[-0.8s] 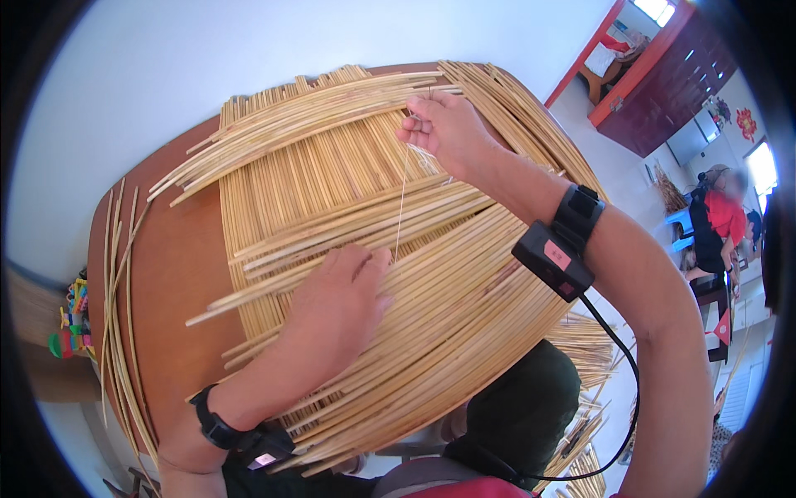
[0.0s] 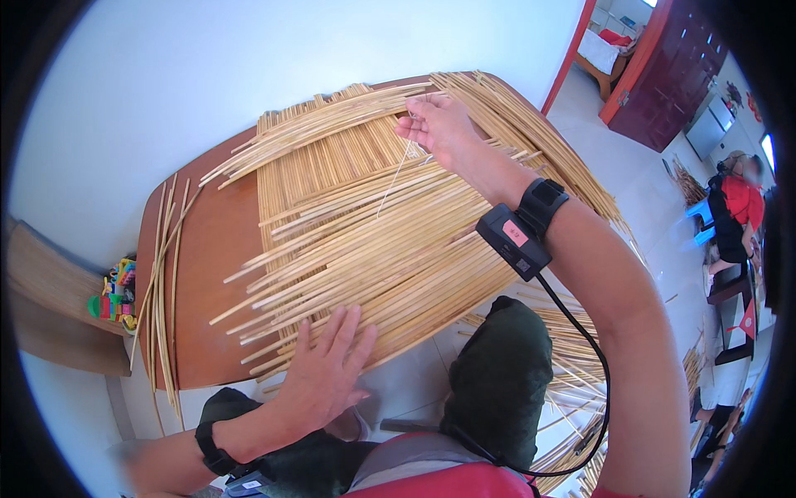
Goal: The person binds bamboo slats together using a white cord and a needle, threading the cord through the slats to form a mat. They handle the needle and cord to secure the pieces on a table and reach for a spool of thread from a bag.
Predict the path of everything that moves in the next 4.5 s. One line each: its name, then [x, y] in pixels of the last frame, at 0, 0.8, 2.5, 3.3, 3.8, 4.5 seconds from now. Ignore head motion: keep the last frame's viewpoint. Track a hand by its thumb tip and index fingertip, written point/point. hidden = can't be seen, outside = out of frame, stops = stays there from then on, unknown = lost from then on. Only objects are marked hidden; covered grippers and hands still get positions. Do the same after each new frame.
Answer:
bamboo slat mat with uneven ends: [392, 255] [385, 254] [424, 236] [395, 245] [380, 248] [373, 249]
white cord with needle: [408, 147] [422, 167] [410, 196] [411, 160] [396, 150] [368, 148]
left hand: [353, 378]/[368, 329] [339, 360]/[354, 317] [384, 339]/[392, 322] [348, 284]/[355, 252] [354, 288]/[369, 263] [358, 279]/[365, 247]
right hand: [405, 100]/[405, 104] [432, 144]/[431, 149] [325, 231]/[328, 227] [417, 97]/[418, 103] [385, 89]/[387, 94] [355, 86]/[356, 90]

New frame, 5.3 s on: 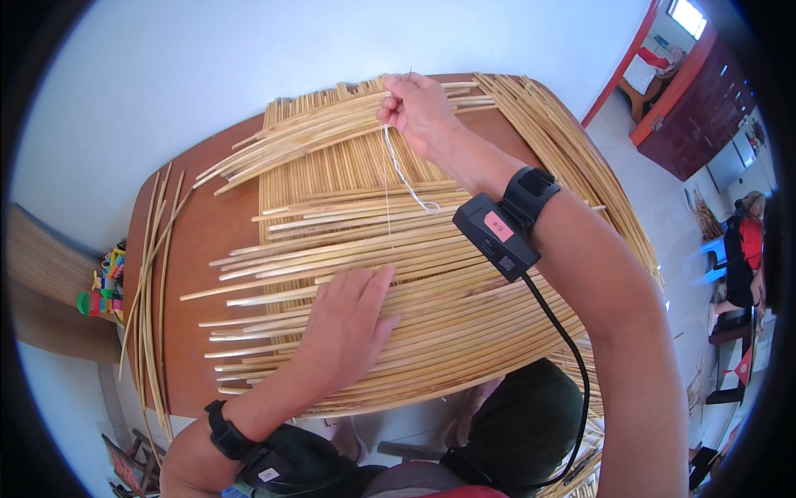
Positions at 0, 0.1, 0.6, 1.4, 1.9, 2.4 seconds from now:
white cord with needle: [392, 154] [392, 156] [391, 158] [384, 159] [381, 165] [410, 166]
left hand: [389, 321]/[390, 282] [391, 315]/[390, 274] [390, 315]/[389, 276] [391, 311]/[380, 262] [394, 310]/[375, 250] [396, 311]/[375, 253]
right hand: [382, 80]/[384, 85] [382, 82]/[383, 86] [382, 85]/[385, 90] [378, 88]/[381, 91] [379, 87]/[378, 92] [441, 91]/[439, 98]

